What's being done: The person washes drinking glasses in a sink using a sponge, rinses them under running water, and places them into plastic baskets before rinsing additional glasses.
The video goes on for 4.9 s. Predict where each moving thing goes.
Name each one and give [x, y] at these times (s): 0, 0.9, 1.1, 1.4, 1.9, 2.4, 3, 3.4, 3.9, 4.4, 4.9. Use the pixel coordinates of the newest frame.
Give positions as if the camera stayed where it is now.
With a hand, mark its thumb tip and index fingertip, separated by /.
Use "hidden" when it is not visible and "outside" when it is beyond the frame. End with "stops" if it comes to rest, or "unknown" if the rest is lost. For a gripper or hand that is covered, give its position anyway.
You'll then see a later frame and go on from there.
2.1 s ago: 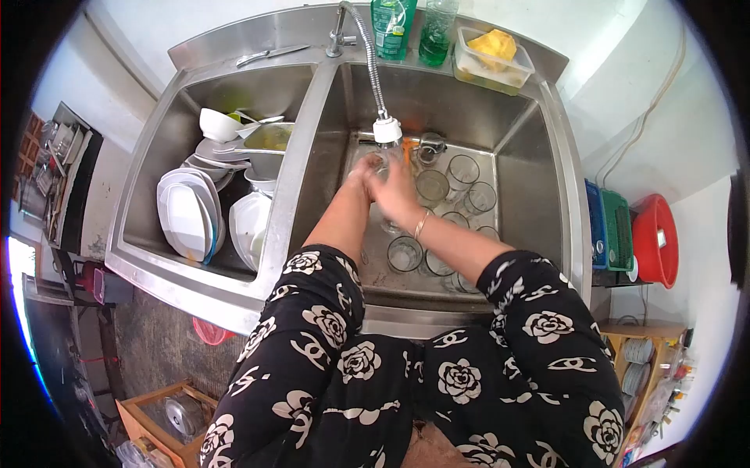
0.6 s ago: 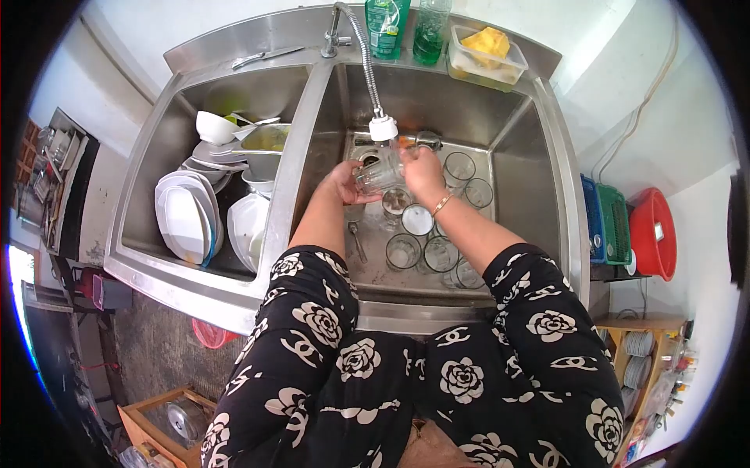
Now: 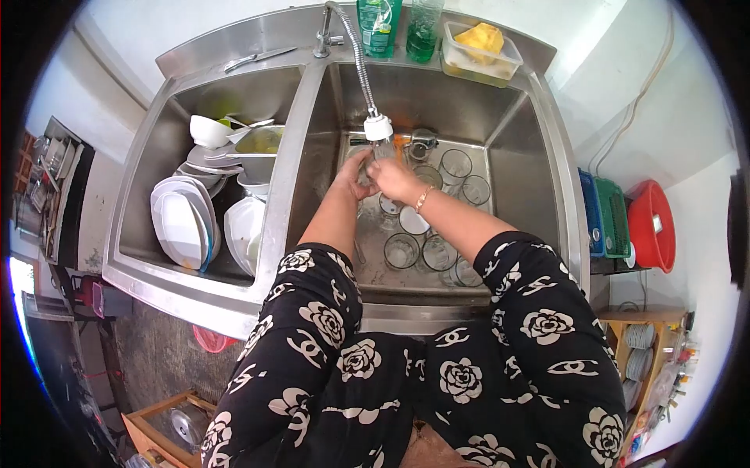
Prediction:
tall clear drinking glass: [373, 166] [382, 163] [379, 166] [380, 166] [382, 170] [383, 171] [375, 170] [378, 174] [380, 198] [375, 182] [374, 172]
left hand: [365, 152]/[377, 157] [367, 149]/[386, 154] [368, 153]/[386, 158] [369, 155]/[383, 158] [368, 158]/[382, 160] [369, 152]/[384, 153] [355, 162]/[366, 168] [356, 163]/[362, 176] [378, 157]/[391, 165] [388, 152]/[403, 171] [375, 146]/[388, 158]
right hand: [371, 172]/[375, 175] [373, 188]/[380, 188] [378, 189]/[384, 186] [380, 188]/[382, 184] [385, 195]/[387, 189] [373, 193]/[378, 192] [387, 174]/[389, 173] [390, 174]/[393, 176] [387, 169]/[393, 180] [385, 148]/[380, 157] [368, 176]/[379, 165]

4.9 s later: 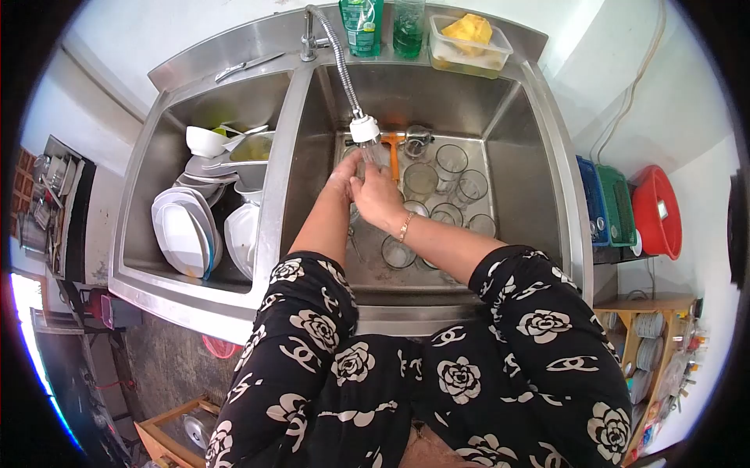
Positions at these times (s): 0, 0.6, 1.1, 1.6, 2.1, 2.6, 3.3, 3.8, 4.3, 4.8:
tall clear drinking glass: [366, 173] [371, 170] [372, 177] [408, 173] [396, 184] [377, 180] [372, 168] [369, 191] [375, 187] [366, 175]
left hand: [366, 147]/[380, 158] [362, 146]/[352, 146] [358, 148]/[357, 157] [388, 139]/[388, 149] [387, 145]/[391, 154] [362, 146]/[368, 152] [372, 146]/[385, 156] [375, 177]/[387, 181] [373, 167]/[383, 173] [362, 161]/[371, 171]
right hand: [358, 177]/[369, 166] [368, 158]/[373, 156] [372, 156]/[367, 175] [393, 162]/[395, 176] [385, 170]/[394, 182] [375, 160]/[370, 176] [363, 165]/[375, 171] [375, 166]/[384, 159] [376, 171]/[387, 174] [357, 175]/[369, 178]

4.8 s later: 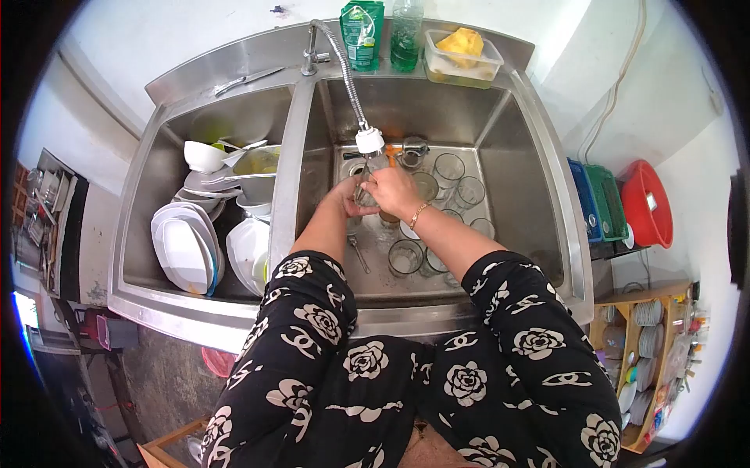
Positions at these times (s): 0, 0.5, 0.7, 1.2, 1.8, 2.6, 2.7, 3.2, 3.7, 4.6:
left hand: [366, 172]/[373, 181] [368, 163]/[382, 169] [366, 160]/[379, 164] [357, 165]/[375, 169] [370, 162]/[386, 168] [372, 161]/[384, 166] [372, 162]/[386, 165] [369, 163]/[387, 167] [370, 165]/[386, 168] [366, 166]/[381, 169]
right hand: [364, 185]/[375, 187] [367, 189]/[379, 192] [363, 187]/[374, 189] [364, 197]/[366, 193] [371, 198]/[378, 196] [370, 186]/[375, 186] [369, 197]/[374, 193] [371, 193]/[373, 194] [379, 198]/[382, 198] [375, 198]/[380, 196]

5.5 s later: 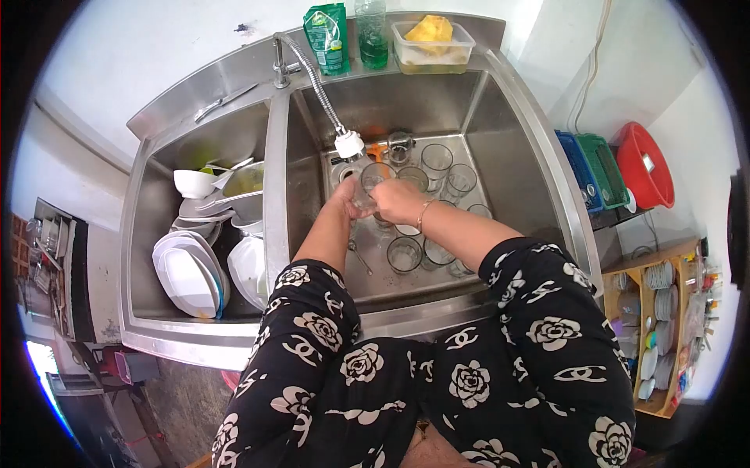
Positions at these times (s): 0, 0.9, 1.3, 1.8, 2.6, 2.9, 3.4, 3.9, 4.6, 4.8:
tall clear drinking glass: [371, 185] [402, 208] [418, 202] [420, 195] [427, 188] [431, 188] [440, 188] [556, 218] [560, 213] [565, 203]
left hand: [360, 175]/[374, 179] [404, 154]/[424, 181] [410, 154]/[414, 165] [402, 164]/[416, 181] [403, 174]/[428, 190] [405, 178]/[430, 194] [415, 176]/[436, 185] [490, 199]/[501, 202] [504, 201]/[505, 209] [499, 197]/[500, 209]
right hand: [377, 208]/[384, 205] [409, 159]/[415, 186] [416, 165]/[417, 164] [427, 223]/[434, 178] [434, 207]/[459, 164] [439, 209]/[459, 166] [472, 215]/[483, 175] [557, 245]/[568, 205] [561, 240]/[571, 204] [567, 231]/[574, 197]

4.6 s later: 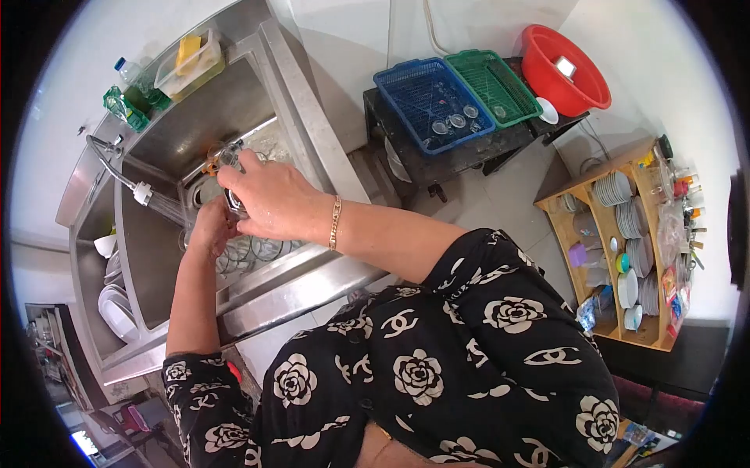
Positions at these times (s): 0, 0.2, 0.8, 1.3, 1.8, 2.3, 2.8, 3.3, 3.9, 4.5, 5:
tall clear drinking glass: [237, 193] [247, 177] [452, 55] [496, 63] [469, 62] [459, 57] [464, 64] [465, 64] [465, 64] [465, 64] hidden
left hand: [227, 193]/[243, 197] [228, 190]/[245, 197] [282, 118]/[264, 139] [299, 110]/[278, 133] [284, 122]/[268, 138] [285, 120]/[272, 134] [286, 116]/[274, 131] [287, 118]/[283, 130] [297, 111]/[279, 127] [276, 129]/[261, 140] [148, 236]/[159, 234]
right hand: [247, 223]/[234, 181] [257, 209]/[246, 166] [476, 39]/[457, 51] [497, 57]/[515, 55] [464, 63]/[474, 52] [454, 60]/[465, 50] [459, 69]/[474, 62] [463, 74]/[474, 69] [466, 70]/[469, 66] [341, 51]/[334, 57] [187, 245]/[191, 233]

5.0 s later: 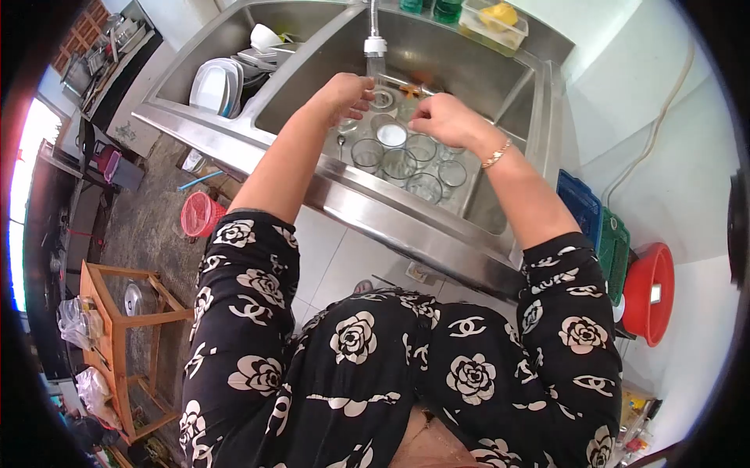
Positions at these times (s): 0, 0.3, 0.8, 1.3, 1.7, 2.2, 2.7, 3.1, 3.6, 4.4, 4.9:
tall clear drinking glass: hidden [410, 109] [410, 109] [410, 109] [410, 106] [409, 103] [404, 97] [398, 91] [373, 82] stops
left hand: [373, 79]/[373, 88] [346, 81]/[349, 87] [345, 82]/[345, 87] [357, 68]/[358, 76] [356, 60]/[355, 68] [363, 67]/[360, 75] [367, 74]/[364, 81] [374, 76]/[367, 86] [367, 59]/[376, 70] [381, 68]/[377, 80] [376, 68]/[386, 80]
right hand: [412, 128]/[418, 124] [375, 130]/[387, 130] [383, 144]/[384, 144] [393, 153]/[392, 152] [390, 101]/[399, 101] [399, 112]/[404, 114] [419, 91]/[421, 96] [423, 79]/[421, 87] [404, 74]/[405, 83] [385, 71]/[385, 76] [357, 80]/[364, 84]

